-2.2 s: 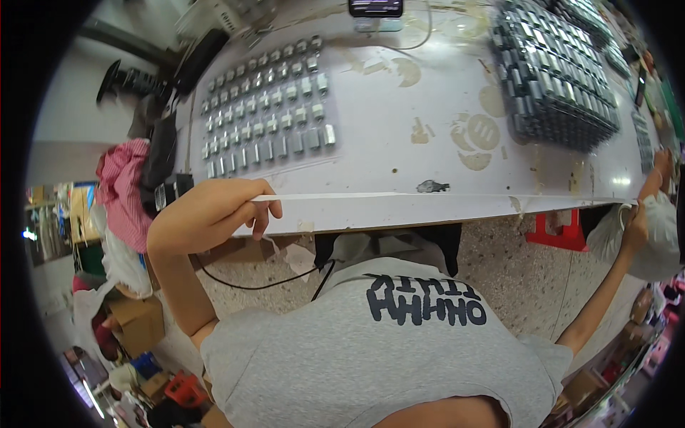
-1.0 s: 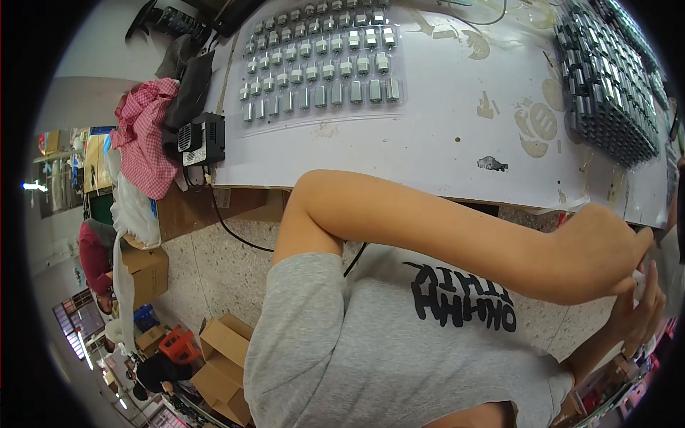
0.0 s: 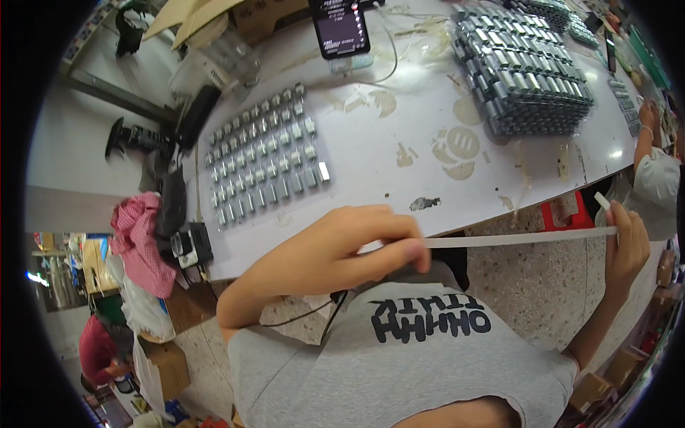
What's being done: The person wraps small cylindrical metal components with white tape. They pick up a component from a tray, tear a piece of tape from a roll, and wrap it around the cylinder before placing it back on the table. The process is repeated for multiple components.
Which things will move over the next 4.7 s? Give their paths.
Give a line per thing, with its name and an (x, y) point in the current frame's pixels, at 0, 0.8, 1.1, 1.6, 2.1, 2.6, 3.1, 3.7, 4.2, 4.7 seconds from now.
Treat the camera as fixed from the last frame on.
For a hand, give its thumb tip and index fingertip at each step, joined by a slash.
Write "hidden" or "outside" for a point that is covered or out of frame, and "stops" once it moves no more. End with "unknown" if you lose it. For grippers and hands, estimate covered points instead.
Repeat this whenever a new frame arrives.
white tape roll: (605, 205) (628, 161) (615, 151) (604, 152) (609, 166) stops
left hand: (417, 250)/(416, 265) (290, 210)/(285, 242) (280, 206)/(274, 235) (268, 215)/(264, 239) (259, 226)/(261, 254) (344, 287)/(341, 296) (337, 326)/(332, 279) (356, 232)/(356, 221) (370, 212)/(363, 197) (342, 221)/(339, 205)
right hand: (613, 213)/(619, 201) (627, 155)/(631, 151) (612, 145)/(617, 142) (599, 146)/(603, 141) (609, 157)/(617, 133) (360, 319)/(344, 274) (353, 334)/(359, 332) (374, 240)/(377, 229) (379, 204)/(378, 200) (364, 210)/(359, 190)

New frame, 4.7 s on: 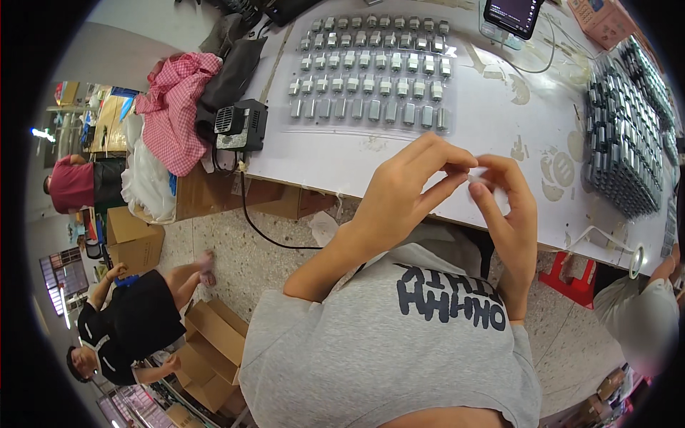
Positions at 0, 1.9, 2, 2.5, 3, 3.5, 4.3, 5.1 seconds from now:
left hand: (459, 179)/(467, 163) (471, 172)/(481, 162) (470, 171)/(482, 163) (475, 170)/(487, 160) (475, 176)/(492, 167) (511, 164)/(540, 161) (521, 174)/(542, 171) (519, 166)/(541, 160)
right hand: (481, 180)/(487, 159) outside outside outside (501, 407)/(476, 410) unknown

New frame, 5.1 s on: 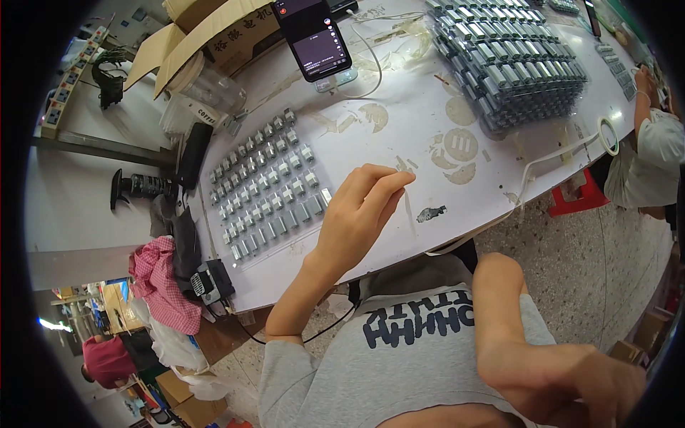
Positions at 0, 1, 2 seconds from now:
left hand: (398, 194)/(406, 178) (389, 193)/(398, 177) (328, 91)/(324, 74)
right hand: outside outside (368, 108)/(374, 117)

